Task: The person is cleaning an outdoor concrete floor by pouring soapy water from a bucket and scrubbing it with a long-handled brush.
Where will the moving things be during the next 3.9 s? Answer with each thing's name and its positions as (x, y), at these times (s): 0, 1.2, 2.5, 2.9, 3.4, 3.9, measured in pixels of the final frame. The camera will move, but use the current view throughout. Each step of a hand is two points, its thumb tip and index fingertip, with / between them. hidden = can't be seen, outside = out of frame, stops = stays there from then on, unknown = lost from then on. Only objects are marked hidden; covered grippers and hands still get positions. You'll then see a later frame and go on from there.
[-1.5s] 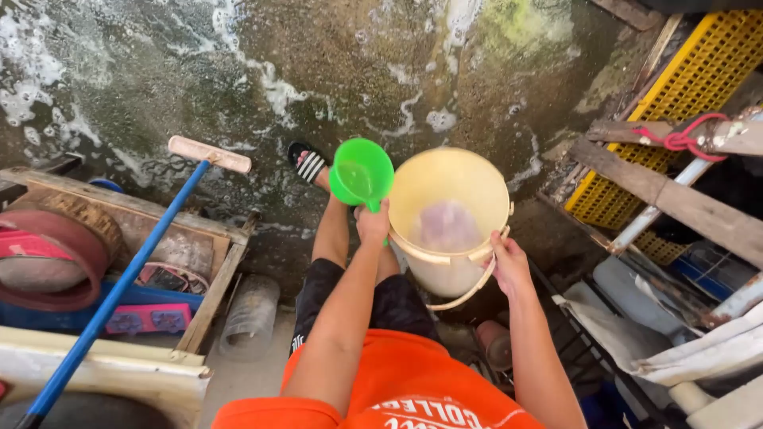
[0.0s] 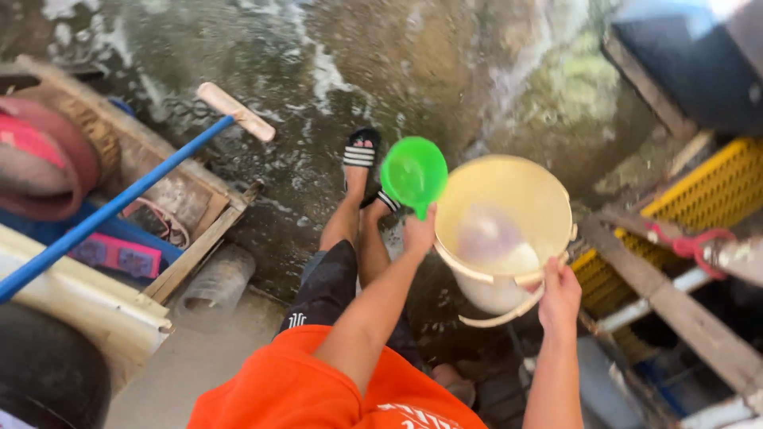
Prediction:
cream plastic bucket: (502, 232) (263, 157) (325, 349) outside outside (317, 423)
green plastic dipper: (414, 174) (252, 145) (354, 409) outside outside outside
left hand: (434, 206)/(425, 221) (270, 147)/(291, 164) (369, 389)/(381, 377) outside outside (345, 425)/(350, 422)
right hand: (556, 261)/(552, 264) (253, 93)/(297, 106) (330, 322)/(336, 295) (352, 411)/(350, 392) outside outside

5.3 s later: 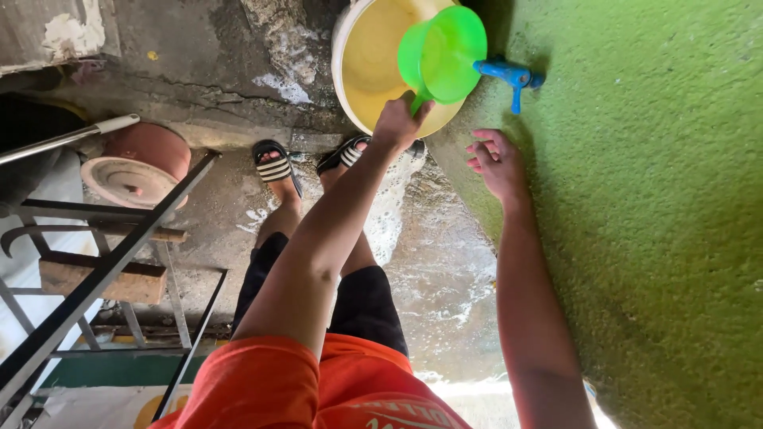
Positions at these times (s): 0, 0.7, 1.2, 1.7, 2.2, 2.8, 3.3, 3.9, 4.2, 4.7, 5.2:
cream plastic bucket: (387, 62) (387, 62) (387, 62) (387, 62) (387, 62) (387, 62) (373, 59) (297, 150) (299, 134) (388, 222) (366, 192)
green plastic dipper: (442, 56) (422, 81) (422, 71) (454, 84) (449, 91) (451, 83) (427, 85) (291, 186) (306, 231) (352, 306) (338, 313)
left hand: (434, 101)/(420, 108) (407, 109)/(392, 117) (416, 101)/(406, 111) (412, 109)/(404, 107) (499, 53)/(481, 68) (351, 50)/(337, 27) (358, 92)/(334, 86) (242, 169)/(220, 151) (316, 215)/(312, 187) (358, 284)/(362, 273) (345, 211)/(334, 188)
right hand: (476, 144)/(475, 133) (489, 40)/(485, 37) (491, 34)/(487, 27) (441, 107)/(445, 102) (450, 110)/(457, 99) (449, 106)/(450, 99) (439, 106)/(438, 105) (323, 224)/(310, 224) (341, 288)/(328, 293) (365, 354)/(348, 348) (356, 360)/(343, 365)

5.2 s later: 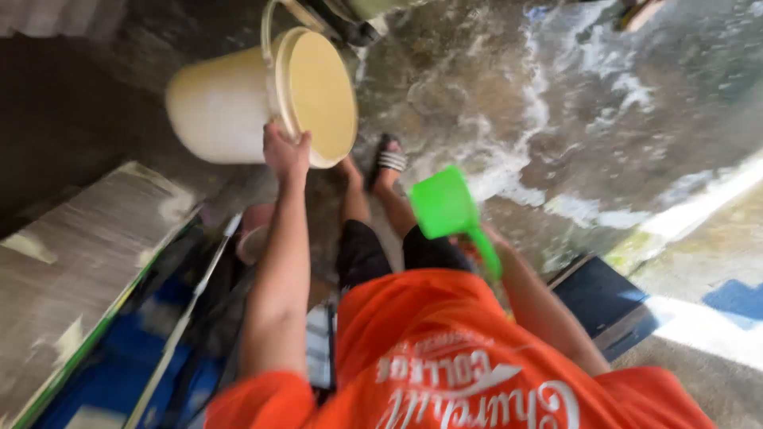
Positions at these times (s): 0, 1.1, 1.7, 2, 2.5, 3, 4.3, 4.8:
cream plastic bucket: (262, 102) (267, 33) (229, 8) (229, 8) (229, 8) (229, 8) hidden hidden
green plastic dipper: (445, 205) (371, 99) outside outside outside outside hidden hidden
blue-handled scrub brush: (639, 14) (639, 14) (639, 14) (639, 14) (639, 14) (639, 14) (639, 14) outside
left hand: (309, 131)/(280, 126) (251, 54)/(256, 60) (307, 176)/(312, 177) (309, 162)/(316, 160) (289, 139)/(257, 96) (417, 201)/(409, 177) outside outside
right hand: (472, 221)/(463, 232) (353, 117)/(358, 118) (316, 37)/(289, 56) (361, 121)/(344, 121) (495, 218)/(495, 204) (495, 273)/(490, 265) (630, 260)/(619, 256) (757, 233)/(742, 229)

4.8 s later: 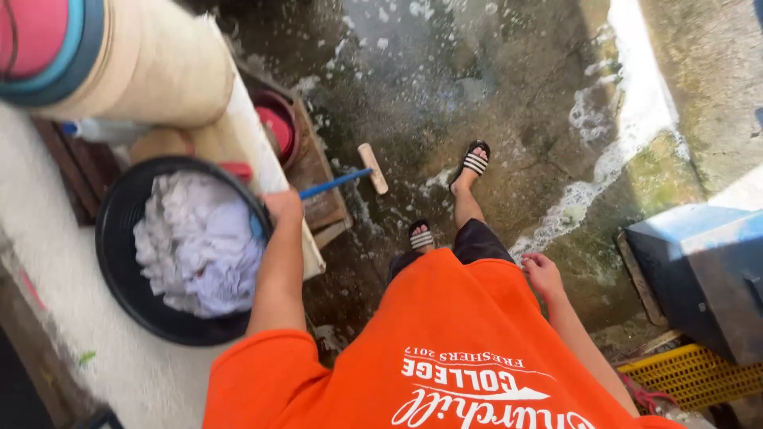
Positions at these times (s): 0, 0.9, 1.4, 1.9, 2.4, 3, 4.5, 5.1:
blue-handled scrub brush: (334, 182) (372, 110) outside outside outside outside outside outside
left hand: (289, 192)/(287, 198) (363, 106)/(358, 111) outside outside outside outside outside outside
right hand: (521, 259)/(520, 255) (546, 15)/(541, 22) outside outside outside outside outside outside

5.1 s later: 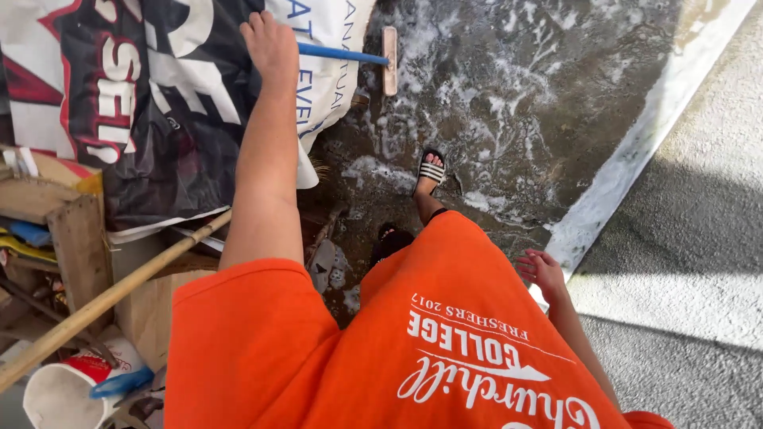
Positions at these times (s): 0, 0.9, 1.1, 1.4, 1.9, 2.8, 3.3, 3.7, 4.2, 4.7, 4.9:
blue-handled scrub brush: (337, 54) (354, 24) (354, 24) (354, 24) (354, 24) (354, 24) (354, 24) (354, 24) hidden hidden hidden
wooden-handled stick broom: (119, 292) (119, 292) (119, 292) (132, 281) (263, 316) outside outside outside outside outside outside
left hand: (281, 35)/(281, 37) (267, 230)/(246, 234) (166, 278)/(147, 301) (102, 263)/(94, 270) (266, 292)/(246, 295) outside outside outside outside outside outside
right hand: (531, 253)/(525, 252) (454, 203)/(453, 200) (427, 206)/(426, 202) (419, 220)/(419, 215) (441, 222)/(440, 216) (471, 305)/(472, 290) (409, 385)/(422, 369) (372, 417)/(383, 407) outside outside outside

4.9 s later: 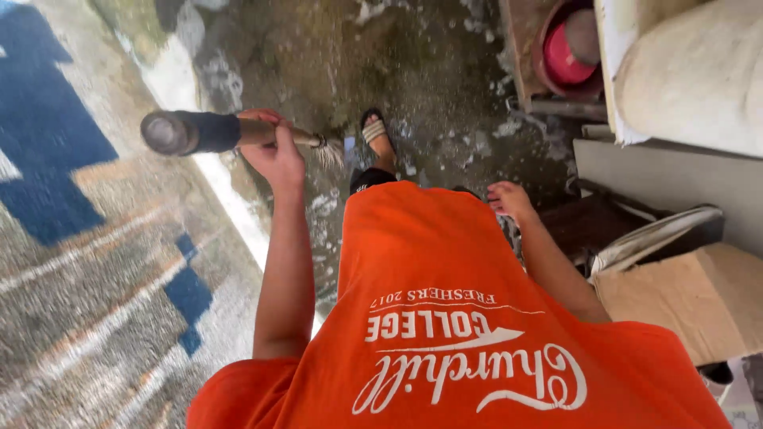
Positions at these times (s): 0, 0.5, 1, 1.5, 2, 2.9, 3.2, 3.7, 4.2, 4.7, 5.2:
wooden-handled stick broom: (244, 131) outside outside outside outside hidden hidden hidden hidden hidden hidden
left hand: (281, 122)/(274, 129) outside outside outside outside outside outside outside outside unknown
right hand: (495, 187)/(489, 187) (505, 157)/(502, 157) (494, 96)/(495, 102) (514, 57)/(509, 65) (504, 37)/(497, 43) outside outside outside outside outside outside

